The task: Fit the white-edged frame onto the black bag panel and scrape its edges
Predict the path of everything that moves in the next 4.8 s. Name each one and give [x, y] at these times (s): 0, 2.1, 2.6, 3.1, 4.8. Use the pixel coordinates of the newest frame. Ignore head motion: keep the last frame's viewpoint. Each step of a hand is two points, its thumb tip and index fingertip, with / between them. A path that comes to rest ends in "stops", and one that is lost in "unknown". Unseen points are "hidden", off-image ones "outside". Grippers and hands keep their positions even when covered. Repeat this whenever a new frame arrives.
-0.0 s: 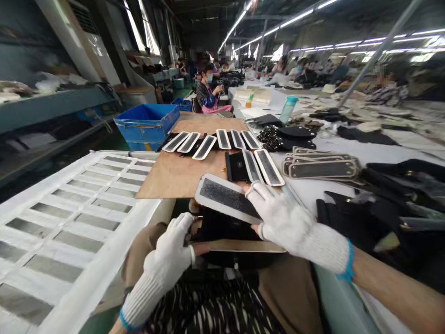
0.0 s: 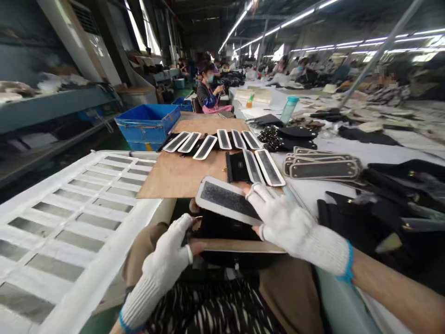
white-edged gray rectangular panel: [234, 203] [233, 235] [234, 234] [234, 232] [242, 231]
black bag body: [229, 242] hidden hidden [217, 257] [217, 252]
right hand: [259, 219]/[245, 194] [263, 251]/[236, 239] [255, 245]/[237, 237] [228, 241]/[221, 240] [211, 234]/[207, 235]

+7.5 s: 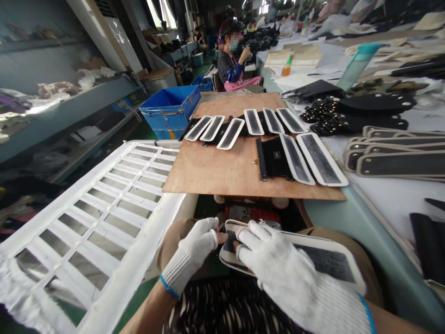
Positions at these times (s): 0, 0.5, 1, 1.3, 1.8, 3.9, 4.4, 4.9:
white-edged gray rectangular panel: [286, 255] [287, 259] [286, 262] [285, 258] [281, 259] stops
black bag body: [250, 277] [250, 283] [251, 289] [250, 284] [265, 292] [311, 305] [319, 308] [326, 311]
left hand: [228, 236]/[222, 235] [227, 232]/[224, 236] [229, 246]/[224, 252] [230, 239]/[228, 241] [229, 236]/[225, 229] [323, 283]/[341, 293] [325, 283]/[338, 289] [329, 292]/[346, 293]
right hand: [246, 256]/[242, 252] [247, 262]/[239, 256] [248, 270]/[234, 259] [245, 264]/[237, 255] [254, 270]/[242, 256] [349, 265]/[320, 261] unknown

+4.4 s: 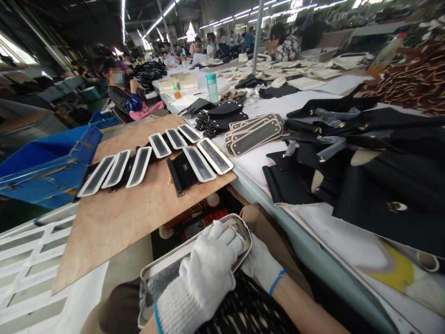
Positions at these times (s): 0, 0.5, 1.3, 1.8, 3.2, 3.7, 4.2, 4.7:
black bag body: [231, 281] [232, 281] [211, 284] [209, 288] hidden [214, 286] stops
left hand: [230, 256]/[240, 252] [230, 263]/[241, 252] [232, 267]/[241, 246] [229, 269]/[240, 247] [227, 261]/[244, 246] [233, 223]/[232, 226] [237, 225]/[237, 230] [239, 224]/[237, 230]

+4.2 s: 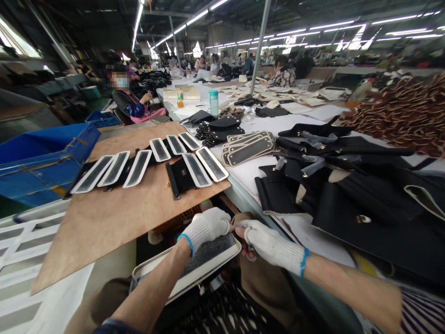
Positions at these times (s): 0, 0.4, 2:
black bag body: [205, 286] [205, 283] [193, 296]
left hand: [230, 228]/[229, 233] [232, 227]/[230, 232] [126, 287]/[128, 275]
right hand: [232, 230]/[237, 240] [233, 240]/[243, 247] [230, 229]/[238, 230]

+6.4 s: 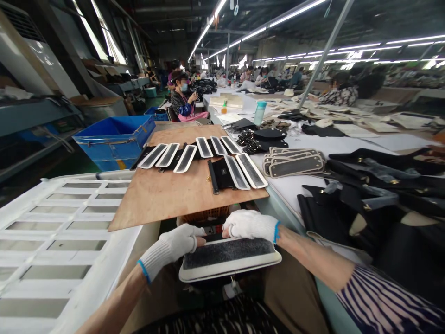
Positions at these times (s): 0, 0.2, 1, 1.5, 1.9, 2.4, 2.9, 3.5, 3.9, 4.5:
black bag body: [231, 283] [230, 285] [218, 286] [216, 282] [216, 276] [222, 274] [238, 275] [224, 270] [209, 275] [209, 278]
left hand: [201, 244]/[204, 249] [202, 245]/[204, 250] [182, 291]/[196, 284] [189, 271]/[193, 280] [189, 268]/[194, 265] [203, 285]/[212, 273] [221, 281]/[225, 270] [233, 282]/[240, 266] [242, 276]/[245, 275] [229, 288]/[243, 271]
right hand: [227, 236]/[229, 240] [219, 238]/[221, 243] [242, 277]/[234, 283] [235, 280]/[230, 273] [234, 268]/[228, 271] [232, 264]/[230, 269] [256, 267]/[254, 274] [267, 263]/[258, 263] [266, 252]/[263, 252] [266, 283]/[253, 265]

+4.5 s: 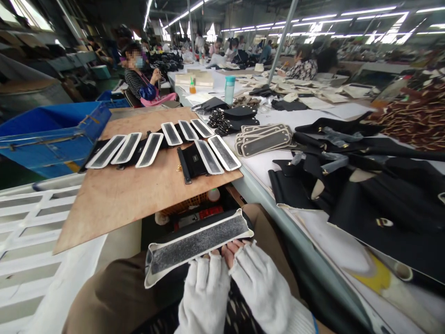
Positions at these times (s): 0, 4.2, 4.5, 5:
yellow scraper with wrapped handle: [386, 284] hidden [283, 252] [271, 244]
left hand: [207, 276]/[220, 256] [239, 234]/[228, 217] [237, 236]/[227, 217] [235, 234]/[226, 216]

